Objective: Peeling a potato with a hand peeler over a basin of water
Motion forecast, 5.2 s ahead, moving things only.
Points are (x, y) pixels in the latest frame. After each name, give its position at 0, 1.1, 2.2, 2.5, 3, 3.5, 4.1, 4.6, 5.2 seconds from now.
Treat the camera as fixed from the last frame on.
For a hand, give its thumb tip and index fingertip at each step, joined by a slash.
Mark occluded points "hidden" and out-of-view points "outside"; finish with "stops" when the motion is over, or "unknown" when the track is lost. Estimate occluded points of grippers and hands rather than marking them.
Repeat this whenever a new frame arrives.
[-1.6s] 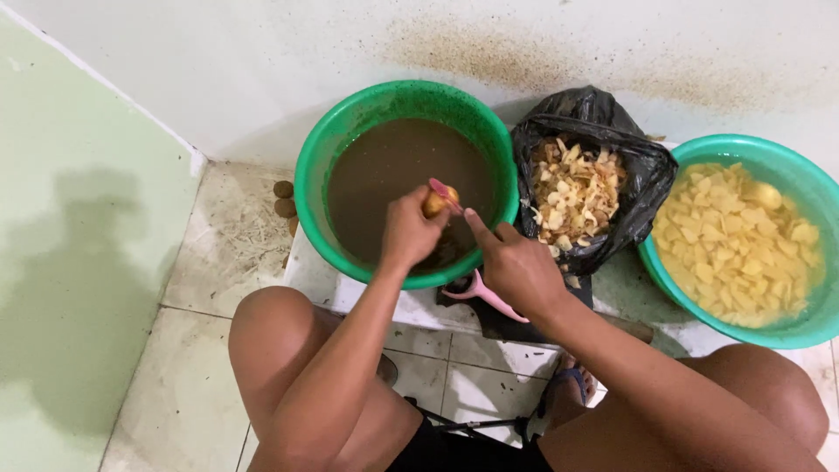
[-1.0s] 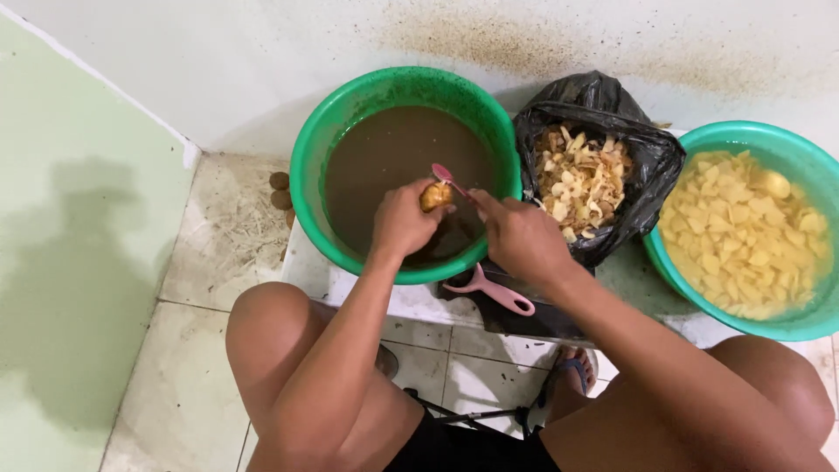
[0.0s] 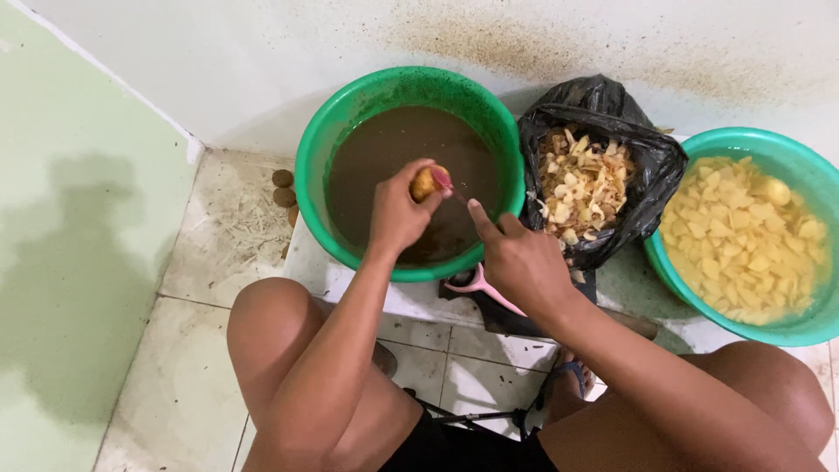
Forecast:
dark pink toothbrush: (465, 201) (473, 206) (477, 231) (497, 186) (469, 198) (477, 189) (491, 199) (467, 200) (463, 197)
right hand: (494, 242)/(473, 208) (497, 261)/(483, 211) (504, 240)/(505, 250) (511, 206)/(498, 190) (487, 239)/(472, 210) (495, 225)/(484, 198) (503, 225)/(492, 213) (495, 253)/(473, 211) (491, 244)/(470, 208)

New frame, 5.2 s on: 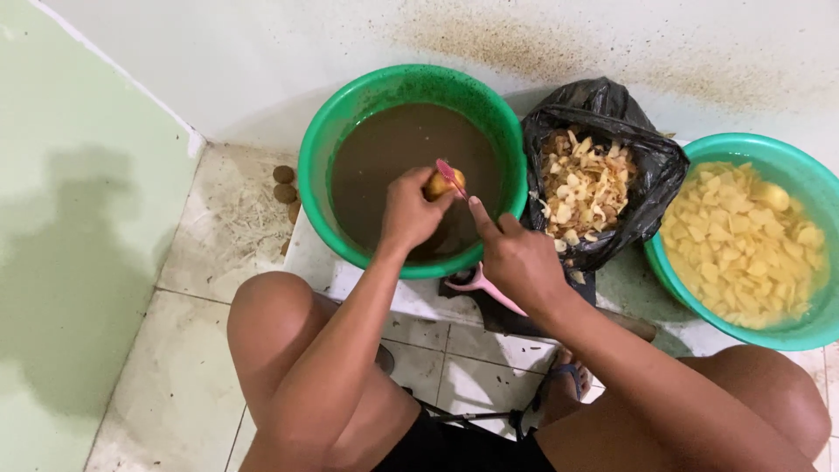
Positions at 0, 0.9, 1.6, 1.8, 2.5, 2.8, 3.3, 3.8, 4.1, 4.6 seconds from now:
small yellow-brown potato: (442, 184) (433, 184) (435, 182) (426, 175) (431, 179) (448, 179) (452, 189) (426, 173) (432, 176) (434, 182)
dark pink toothbrush: (467, 197) (490, 200) (467, 205) (500, 192) (484, 211) (483, 191) (468, 205) (479, 208) (489, 203) (469, 203)
left hand: (460, 193)/(446, 173) (450, 192)/(433, 162) (452, 195)/(441, 163) (442, 185)/(427, 156) (449, 186)/(430, 153) (467, 191)/(452, 158) (460, 198)/(453, 175) (446, 187)/(427, 156) (447, 187)/(432, 157) (457, 194)/(451, 170)
right hand: (494, 244)/(473, 208) (505, 217)/(493, 199) (493, 239)/(477, 216) (516, 215)/(504, 197) (503, 222)/(489, 214) (513, 228)/(495, 204) (491, 256)/(473, 213) (495, 228)/(482, 223) (503, 217)/(491, 207) (500, 244)/(477, 212)

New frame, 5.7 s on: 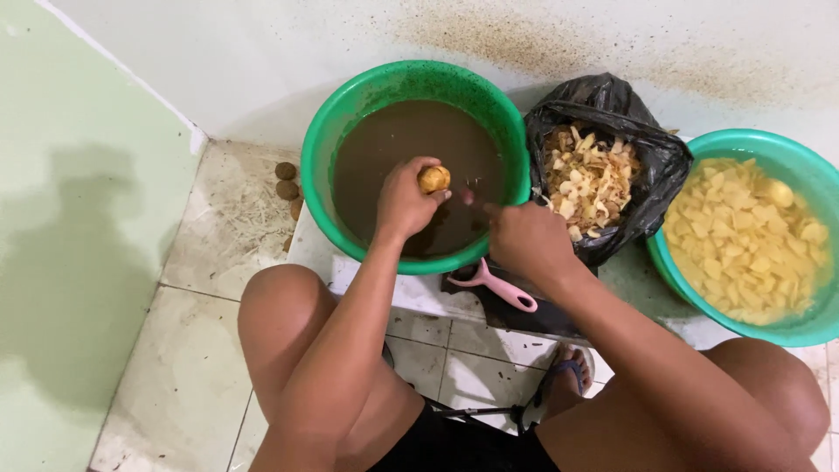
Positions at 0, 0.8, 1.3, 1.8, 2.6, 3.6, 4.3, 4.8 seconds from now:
small yellow-brown potato: (434, 180) (452, 191) (428, 168) (434, 164) (453, 177) (454, 177) (458, 163) (450, 166)
dark pink toothbrush: (486, 207) (470, 199) (481, 174) (488, 189) (493, 179) (495, 188) (484, 194) (482, 185)
left hand: (449, 193)/(438, 162) (462, 198)/(455, 179) (446, 180)/(431, 156) (449, 178)/(433, 150) (466, 195)/(460, 170) (470, 185)/(461, 156) (473, 175)/(466, 146) (466, 180)/(459, 158)
right hand: (492, 225)/(487, 222) (493, 238)/(475, 208) (498, 211)/(487, 188) (505, 208)/(493, 197) (509, 217)/(499, 190) (521, 228)/(506, 187) (514, 243)/(496, 197) (509, 244)/(491, 195)

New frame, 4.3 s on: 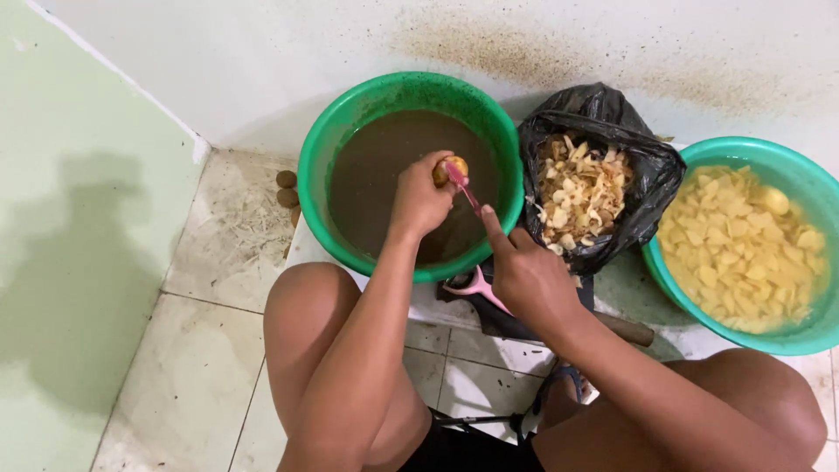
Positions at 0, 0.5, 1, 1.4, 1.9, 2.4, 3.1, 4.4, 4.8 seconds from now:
small yellow-brown potato: (450, 170) (442, 174) (430, 167) (441, 174) (442, 177) (446, 159) (436, 157) (427, 157) (448, 170)
dark pink toothbrush: (475, 202) (473, 193) (476, 214) (470, 196) (476, 201) (486, 183) (485, 175) (479, 212) (482, 193)
left hand: (465, 182)/(458, 154) (458, 188)/(451, 166) (449, 185)/(430, 155) (469, 192)/(454, 166) (464, 193)/(453, 164) (454, 160)/(438, 125) (432, 159)/(432, 131) (438, 174)/(425, 139) (456, 189)/(450, 143)
right hand: (504, 250)/(486, 204) (500, 251)/(482, 202) (493, 232)/(479, 224) (499, 242)/(482, 204) (493, 243)/(487, 210) (499, 221)/(495, 195) (504, 214)/(491, 191) (493, 234)/(487, 229) (505, 237)/(491, 204)

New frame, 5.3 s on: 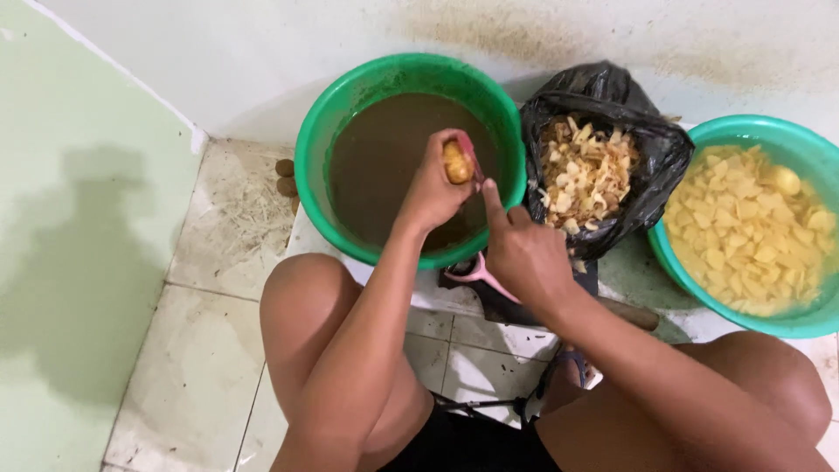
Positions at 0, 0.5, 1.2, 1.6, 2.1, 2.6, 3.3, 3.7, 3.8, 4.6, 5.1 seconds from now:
dark pink toothbrush: (480, 176) (483, 182) (496, 179) (480, 188) (472, 181) (482, 206) (496, 177) (486, 186) (491, 180) (471, 218) (494, 179)
left hand: (477, 184)/(457, 130) (470, 189)/(458, 140) (462, 185)/(449, 141) (466, 186)/(460, 146) (465, 183)/(459, 141) (465, 175)/(451, 132) (482, 176)/(467, 134) (475, 169)/(457, 125) (477, 174)/(460, 130) (454, 160)/(451, 126) (462, 189)/(453, 135)
right hand: (503, 235)/(486, 184) (497, 231)/(486, 192) (510, 205)/(499, 187) (502, 231)/(488, 194) (500, 242)/(479, 191) (499, 223)/(487, 216) (508, 224)/(501, 188) (503, 234)/(495, 194) (503, 233)/(498, 191) (491, 219)/(492, 222) (520, 212)/(507, 187)

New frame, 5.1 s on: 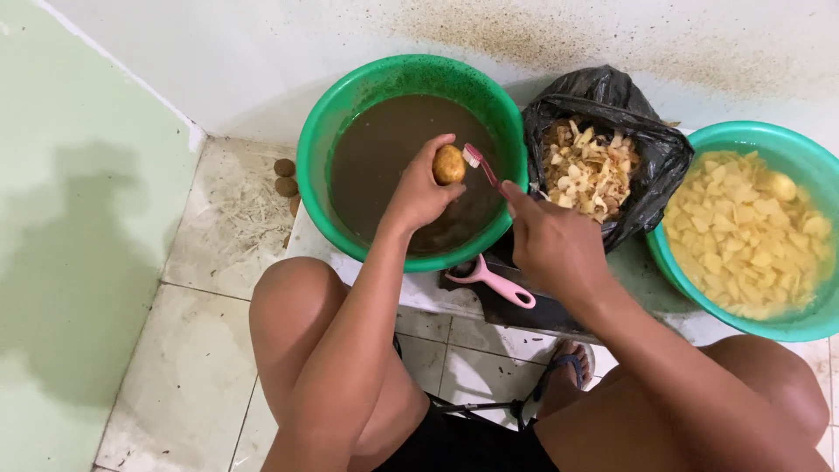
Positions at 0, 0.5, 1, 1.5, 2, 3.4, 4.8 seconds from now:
small yellow-brown potato: (448, 165) (448, 160) (442, 167) (449, 168) (444, 157) (440, 157) (427, 157)
dark pink toothbrush: (494, 181) (493, 188) (482, 197) (483, 189) (485, 200) (488, 187) (483, 187)
left hand: (461, 190)/(453, 137) (474, 184)/(447, 134) (469, 186)/(449, 138) (469, 193)/(450, 141) (468, 183)/(445, 129) (456, 173)/(439, 127) (439, 178)/(426, 135)
right hand: (520, 213)/(507, 189) (510, 222)/(502, 196) (498, 226)/(492, 203) (506, 228)/(494, 199) (497, 212)/(490, 210) (498, 210)/(486, 199) (500, 212)/(485, 197)

